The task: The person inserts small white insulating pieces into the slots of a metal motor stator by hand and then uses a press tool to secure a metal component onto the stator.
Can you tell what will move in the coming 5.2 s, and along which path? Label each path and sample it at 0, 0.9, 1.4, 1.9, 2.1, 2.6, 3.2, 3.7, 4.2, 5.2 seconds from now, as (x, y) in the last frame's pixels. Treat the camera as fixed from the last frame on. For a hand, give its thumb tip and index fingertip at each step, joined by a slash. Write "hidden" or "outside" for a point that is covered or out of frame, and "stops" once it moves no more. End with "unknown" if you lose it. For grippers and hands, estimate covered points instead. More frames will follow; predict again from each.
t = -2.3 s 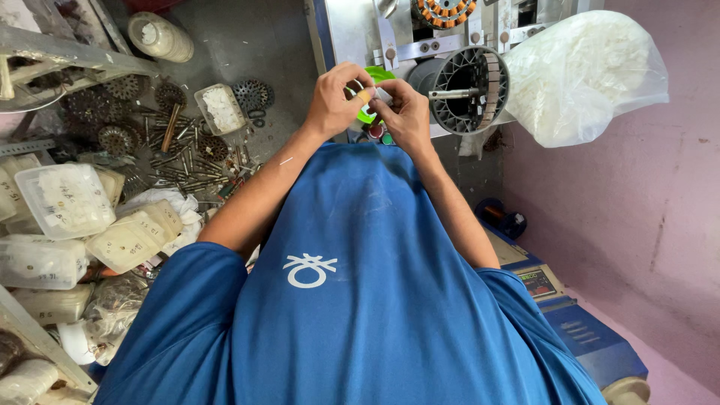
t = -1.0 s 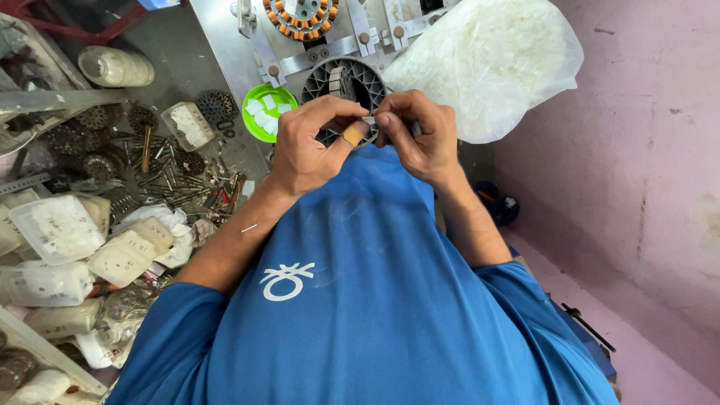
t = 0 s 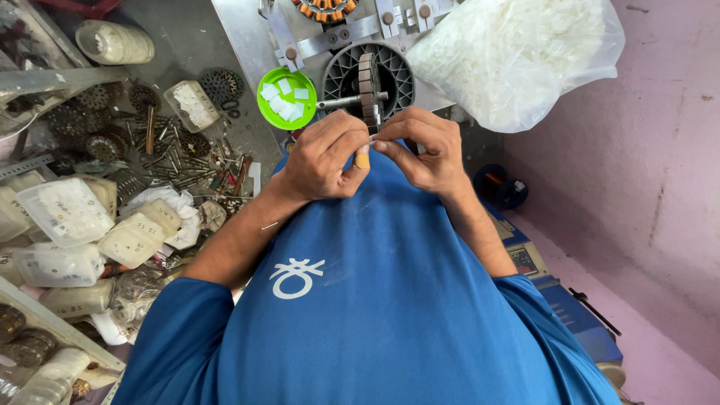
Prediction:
small white insulating piece: (372, 141) (378, 98) (379, 97) hidden hidden hidden hidden hidden hidden hidden
small white insulating piece: hidden hidden hidden hidden hidden (414, 127) (395, 96) (385, 99) (395, 99) (396, 104)
left hand: (365, 144)/(364, 139) (362, 108)/(358, 96) (357, 108)/(359, 99) (358, 105)/(352, 90) (386, 114)/(394, 101) (402, 129)/(403, 121) (385, 100)/(388, 90) (377, 98)/(379, 102) (392, 97)/(388, 89) (389, 109)/(388, 101)
right hand: (375, 143)/(384, 137) (386, 100)/(384, 93) (386, 98)/(387, 89) (384, 89)/(378, 81) (441, 70)/(384, 71) (443, 75)/(389, 92) (409, 99)/(406, 90) (387, 117)/(395, 102) (403, 105)/(408, 104) (402, 111)/(408, 102)

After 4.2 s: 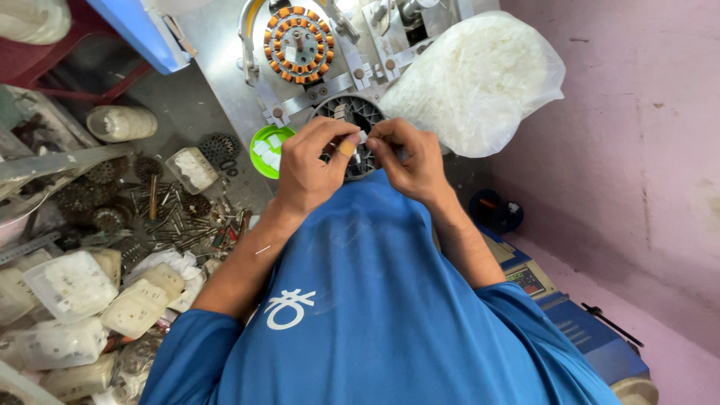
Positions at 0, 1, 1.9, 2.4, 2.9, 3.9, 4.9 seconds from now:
slotted metal stator with shaft: (341, 114) (341, 114) (341, 114) (342, 142) (344, 126) stops
left hand: (357, 135)/(353, 129) (357, 145)/(354, 139) (358, 170)/(340, 106) (371, 169)/(343, 112) (333, 141)/(330, 129) (381, 171)/(375, 164) (349, 170)/(350, 163)
right hand: (371, 140)/(375, 139) (371, 145)/(374, 137) (365, 134)/(362, 119) (361, 138)/(355, 129) (364, 135)/(363, 126) (388, 134)/(361, 130) (366, 173)/(367, 167)

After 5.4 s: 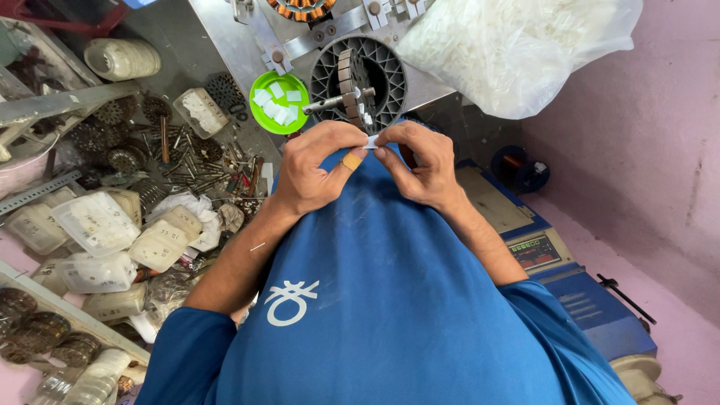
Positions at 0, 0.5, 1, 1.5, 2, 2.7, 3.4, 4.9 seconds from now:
slotted metal stator with shaft: (351, 90) (351, 90) (351, 101) (358, 120) (337, 113) (314, 107) (330, 105) (344, 82)
small white insulating piece: (371, 142) (366, 140) (369, 88) (387, 120) (412, 91) (394, 119) (394, 113) (384, 95)
left hand: (364, 149)/(361, 139) (359, 145)/(357, 144) (379, 144)/(347, 50) (393, 169)/(345, 89) (355, 167)/(323, 64) (285, 154)/(299, 59) (374, 167)/(303, 63) (361, 95)/(333, 89)
right hand: (377, 149)/(382, 140) (368, 146)/(369, 132) (378, 98)/(376, 76) (394, 122)/(395, 109) (420, 105)/(411, 76) (396, 133)/(402, 97) (398, 125)/(402, 91) (388, 107)/(390, 78)

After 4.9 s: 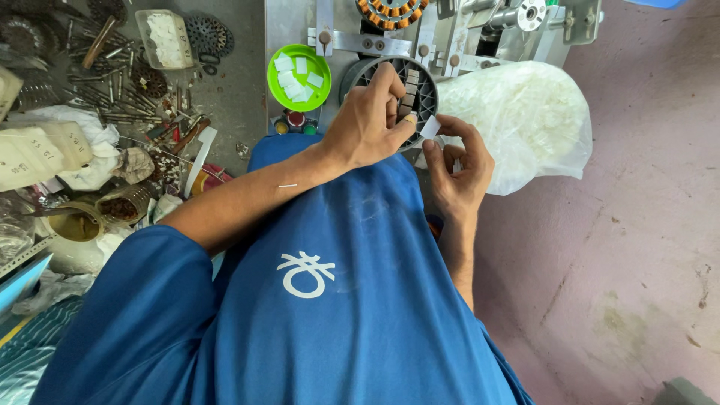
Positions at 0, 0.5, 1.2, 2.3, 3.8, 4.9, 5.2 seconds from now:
slotted metal stator with shaft: (408, 97) (407, 100) (413, 93) (413, 93) (412, 118) (282, 83) (280, 75)
small white insulating piece: (430, 127) (430, 126) (421, 143) (418, 132) (424, 118) hidden hidden
left hand: (414, 116)/(395, 96) (413, 119)/(395, 105) (417, 152)/(421, 140) (412, 137)/(406, 134) (402, 170)/(420, 71) (258, 159)/(262, 5) (274, 153)/(250, 7)
right hand: (428, 139)/(442, 117) (429, 140)/(443, 117) (420, 156)/(429, 131) (417, 135)/(424, 126) (426, 123)/(431, 112) (441, 105)/(428, 104) (440, 102)/(427, 103)

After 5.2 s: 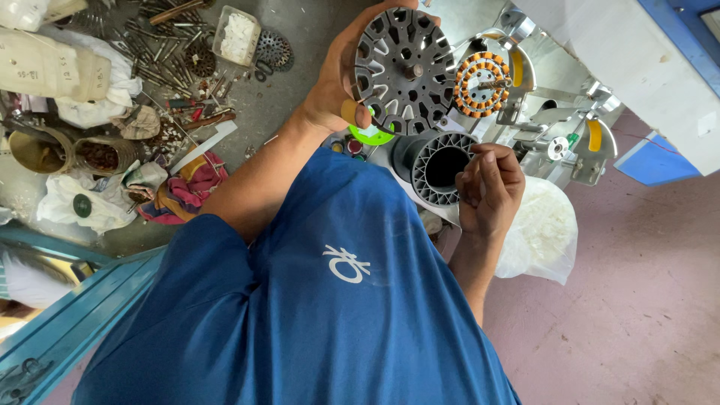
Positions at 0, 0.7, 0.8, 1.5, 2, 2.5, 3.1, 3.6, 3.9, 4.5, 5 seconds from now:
slotted metal stator with shaft: (405, 72) (441, 114) (441, 115) (441, 127) (433, 133) (493, 130) (492, 139) (482, 140) (481, 138) (476, 142) (462, 164)
small white insulating piece: hidden hidden hidden hidden (435, 153) (455, 156) (473, 148) (466, 148) (466, 146) (461, 148) hidden
left hand: (371, 129)/(407, 15) (427, 164)/(459, 67) (428, 163)/(462, 71) (413, 172)/(466, 92) (403, 179)/(464, 94) (435, 200)/(512, 89) (422, 194)/(508, 103) (413, 186)/(503, 107) (414, 181)/(503, 107) (410, 173)/(497, 110) (413, 184)/(478, 145)
right hand: (491, 153)/(479, 150) (459, 153)/(457, 142) (456, 154)/(457, 139) (433, 155)/(446, 139) (428, 156)/(436, 148) (464, 187)/(478, 177) (463, 199)/(476, 185) (461, 192)/(473, 181) (461, 188)/(471, 182) (458, 194)/(465, 186) (461, 184)/(463, 185)

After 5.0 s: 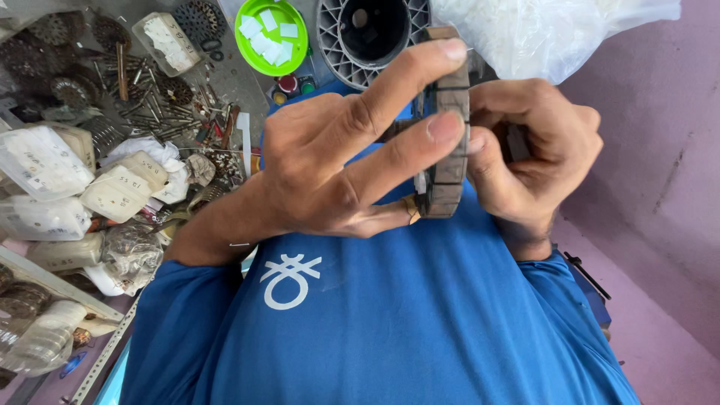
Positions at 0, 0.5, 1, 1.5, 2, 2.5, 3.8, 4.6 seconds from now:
slotted metal stator with shaft: (443, 124) (450, 131) (393, 42) (381, 31) outside outside (168, 24) (237, 64)
round steel press tool: hidden hidden hidden hidden hidden hidden outside (357, 79)
left hand: (409, 176)/(430, 125) (426, 189)/(442, 195) (394, 91)/(373, 46) (382, 97)/outside (352, 57)/outside outside (174, 19)/outside (252, 62)/outside
right hand: (472, 128)/(481, 111) (461, 124)/(481, 125) (406, 31)/(406, 34) (399, 21)/(407, 16) outside outside outside (353, 93)/(374, 39)

